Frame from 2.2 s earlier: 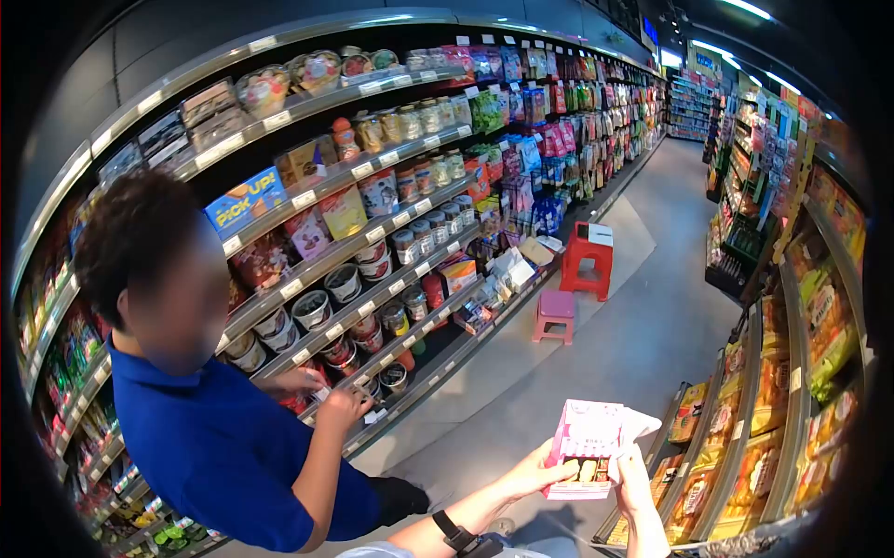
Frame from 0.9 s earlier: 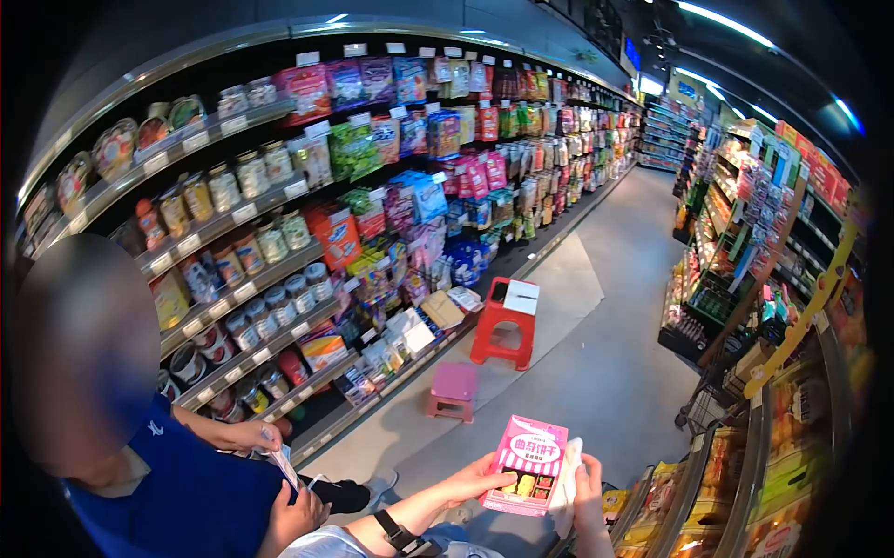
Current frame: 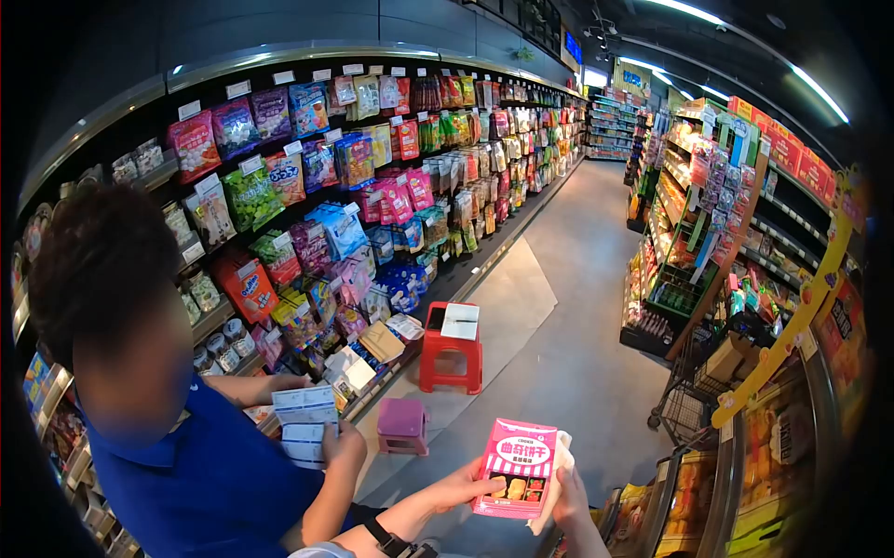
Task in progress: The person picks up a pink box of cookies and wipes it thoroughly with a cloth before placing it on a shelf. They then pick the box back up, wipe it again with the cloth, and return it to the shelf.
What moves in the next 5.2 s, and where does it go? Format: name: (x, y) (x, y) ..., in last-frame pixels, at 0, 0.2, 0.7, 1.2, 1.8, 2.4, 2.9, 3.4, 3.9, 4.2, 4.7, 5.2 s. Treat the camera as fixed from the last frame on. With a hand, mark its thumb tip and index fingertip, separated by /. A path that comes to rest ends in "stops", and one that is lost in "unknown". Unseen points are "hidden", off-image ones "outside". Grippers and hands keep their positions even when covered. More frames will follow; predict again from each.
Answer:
pink cookie box: (517, 469) (541, 466) (571, 468) (563, 462) (536, 433) (541, 453) (551, 490) (530, 376) (583, 326) (626, 302) (706, 280) (779, 314)
white cloth: (556, 474) (580, 469) (607, 476) (597, 482) (582, 473) (567, 439) (585, 458) (560, 337) (598, 316) (646, 294) (726, 291) (782, 302)
left hand: (506, 479)/(507, 459) (536, 474)/(533, 456) (562, 472)/(559, 458) (558, 466)/(557, 452) (526, 440)/(519, 431) (541, 464)/(536, 449) (546, 498)/(550, 481) (510, 402)/(508, 395) (580, 355)/(575, 316) (628, 311)/(621, 294) (700, 264)/(706, 284) (776, 301)/(778, 320)
right hand: (560, 470)/(555, 451) (577, 470)/(577, 450) (602, 475)/(603, 457) (597, 474)/(593, 461) (584, 470)/(588, 450) (555, 469)/(558, 442) (577, 473)/(577, 466) (573, 359)/(562, 341) (593, 316)/(591, 317) (645, 279)/(638, 288) (721, 293)/(721, 292) (776, 306)/(781, 301)

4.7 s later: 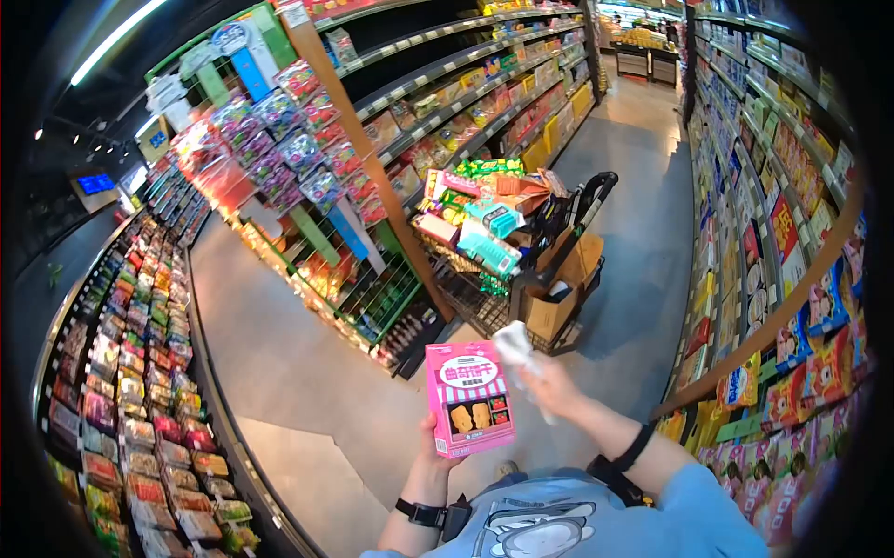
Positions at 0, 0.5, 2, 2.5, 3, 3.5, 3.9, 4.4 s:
pink cookie box: (469, 399) (608, 216) (600, 134) (644, 166) (642, 137) (636, 132) (634, 126) (624, 111)
white cloth: (518, 354) (611, 202) (583, 116) (610, 155) (621, 137) (609, 114) (614, 114) (602, 97)
left hand: (427, 410)/(470, 389) (584, 206)/(612, 220) (602, 140)/(597, 148) (657, 163)/(641, 173) (657, 139)/(638, 144) (642, 136)/(623, 127) (639, 128)/(622, 123) (627, 106)/(606, 112)
right hand: (520, 377)/(512, 365) (622, 234)/(613, 209) (600, 115)/(581, 120) (609, 145)/(605, 155) (617, 127)/(610, 141) (608, 105)/(597, 115) (605, 105)/(603, 115) (590, 91)/(594, 92)

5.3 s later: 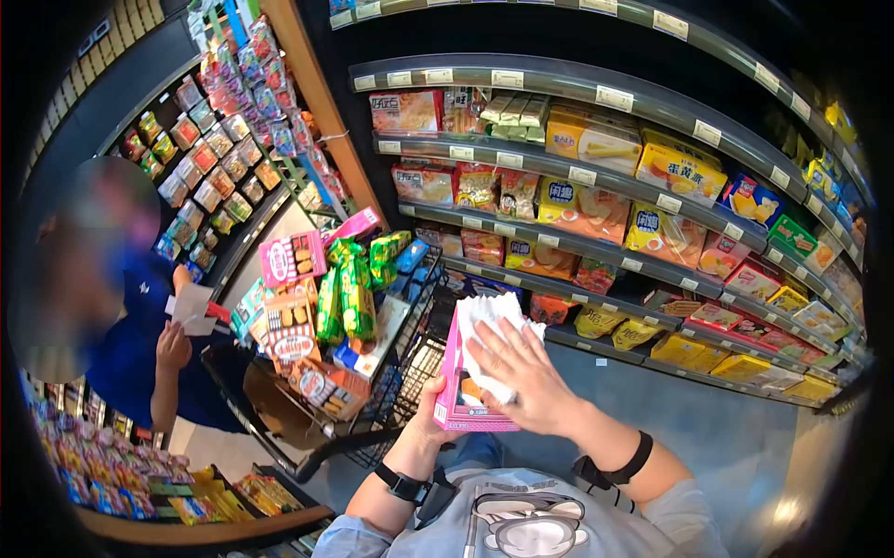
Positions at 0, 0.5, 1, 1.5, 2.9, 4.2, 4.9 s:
pink cookie box: (468, 374) (437, 256) (430, 176) (436, 171) (377, 176) (390, 181) (382, 182)
white cloth: (492, 339) (448, 182) (451, 184) (477, 188) (445, 154) (425, 140) (410, 188)
left hand: (440, 377)/(483, 359) (398, 254)/(441, 246) (402, 182)/(440, 167) (408, 174)/(430, 174) (376, 188)/(402, 180) (383, 192)/(382, 195) (364, 194)/(384, 188)
right hand: (485, 398)/(470, 343) (453, 227)/(441, 184) (470, 210)/(441, 203) (468, 168)/(454, 181) (461, 137)/(446, 147) (427, 139)/(422, 130) (435, 203)/(408, 200)

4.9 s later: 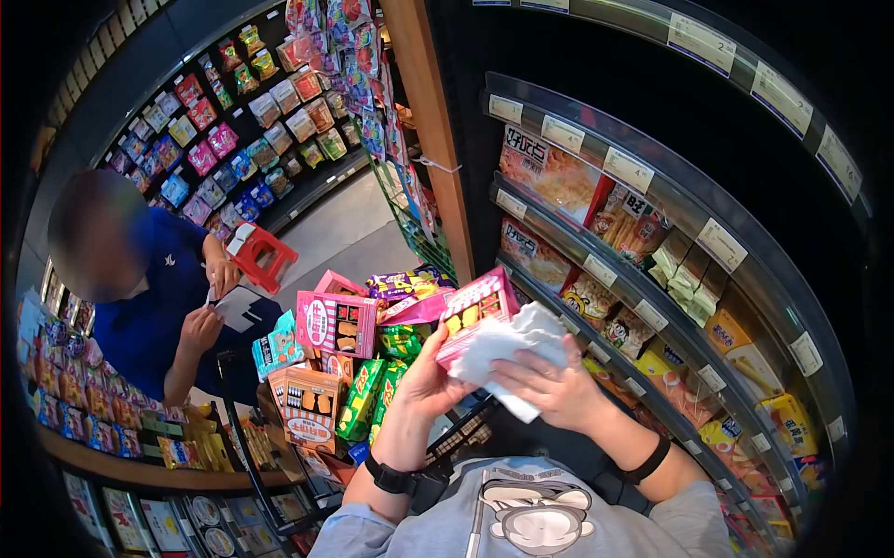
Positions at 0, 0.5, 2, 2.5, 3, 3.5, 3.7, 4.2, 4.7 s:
pink cookie box: (475, 315) (495, 335) (479, 296) (505, 315) (508, 316) (513, 324) (514, 326) (522, 332) (505, 367)
white cloth: (510, 352) (544, 305) (555, 369) (568, 370) (570, 376) (576, 405) (576, 406) (581, 411) (570, 389)
left hand: (442, 326)/(475, 324) (457, 334)/(495, 337) (461, 332)/(466, 312) (480, 359)/(479, 318) (482, 360)/(481, 320) (483, 367)/(486, 324) (484, 368)/(488, 327) (493, 370)/(495, 333) (461, 444)/(454, 417)
right hand: (531, 390)/(499, 375) (549, 351)/(544, 317) (572, 363)/(570, 347) (580, 340)/(575, 316) (573, 356)/(568, 328) (554, 380)/(552, 354) (556, 381)/(553, 355) (559, 384)/(559, 357) (537, 385)/(538, 383)

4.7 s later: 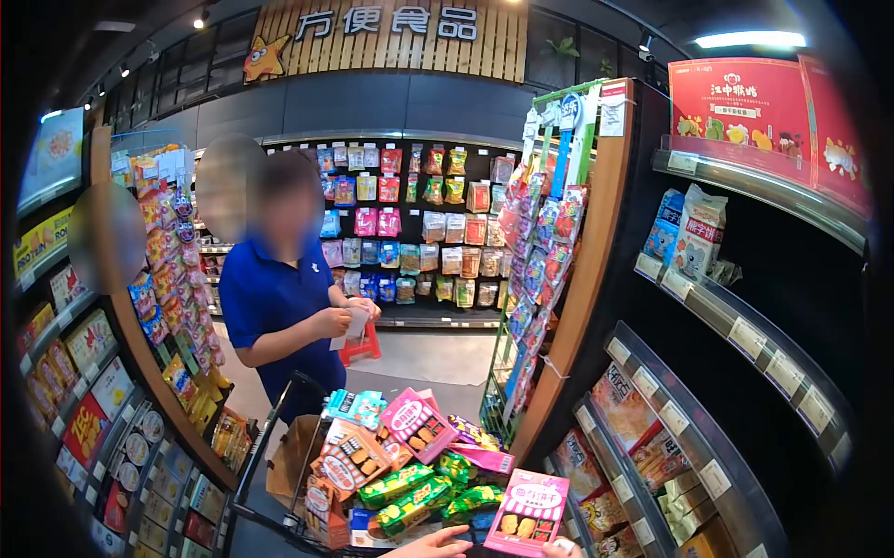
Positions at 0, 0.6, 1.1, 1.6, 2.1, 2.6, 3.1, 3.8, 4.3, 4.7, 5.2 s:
pink cookie box: (528, 513) (448, 484) (465, 465) (401, 506) outside outside outside (565, 527) (627, 492) (660, 451) (688, 419)
white cloth: (563, 547) outside (456, 544) outside outside outside outside outside outside (652, 541) (679, 515)
left hand: (466, 544)/(467, 529) (338, 550)/(350, 532) (318, 553)/(336, 537) (306, 549)/(323, 533) outside/(359, 556) outside outside outside/(534, 532) (583, 523)/(593, 487) (609, 481)/(624, 445) (632, 453)/(651, 411)
right hand: (542, 534)/(543, 535) (458, 528)/(469, 532) (476, 495)/(472, 502) (407, 546)/(414, 550) outside outside outside outside/(581, 552) (629, 538)/(630, 523) (660, 503)/(657, 495) (687, 477)/(684, 474)

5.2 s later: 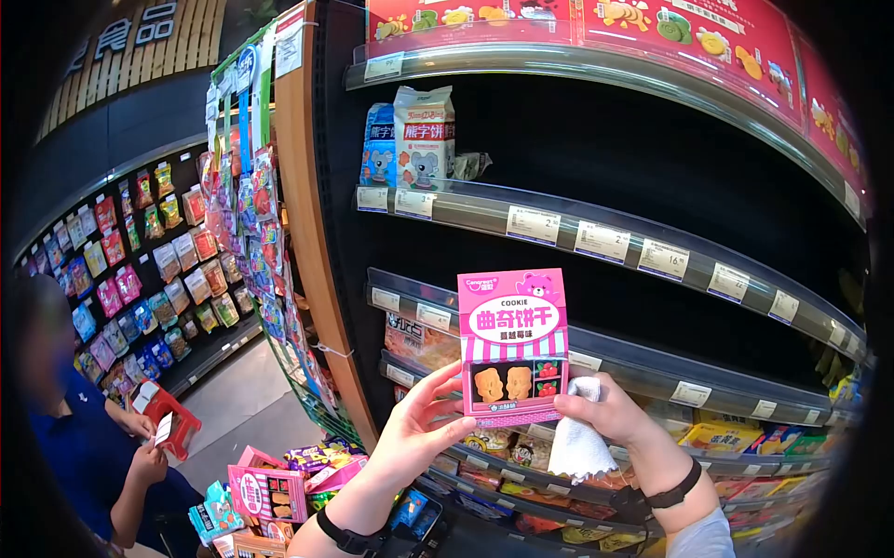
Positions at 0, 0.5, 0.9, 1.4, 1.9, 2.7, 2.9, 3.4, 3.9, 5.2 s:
pink cookie box: (514, 347) (509, 347) (510, 378) (487, 370) (491, 373) (528, 391) (538, 396) (533, 395) (555, 146) (529, 142)
white cloth: (580, 437) (561, 444) (531, 463) (504, 456) (511, 460) (556, 482) (565, 484) (559, 482) (610, 273) (599, 245)
left hand: (477, 424)/(463, 364) (492, 416)/(450, 355) (520, 439)/(459, 383) (443, 391)/(476, 388) (445, 391)/(485, 390) (487, 422)/(478, 397) (505, 432)/(493, 402) (498, 441)/(487, 404) (482, 231)/(478, 158) (509, 190)/(490, 164)
right hand: (558, 403)/(549, 395) (548, 389)/(534, 395) (522, 395)/(499, 401) (502, 437)/(509, 396) (508, 441)/(518, 400) (548, 447)/(540, 432) (561, 448)/(552, 437) (555, 448)/(550, 431) (584, 204)/(603, 167) (566, 186)/(577, 181)

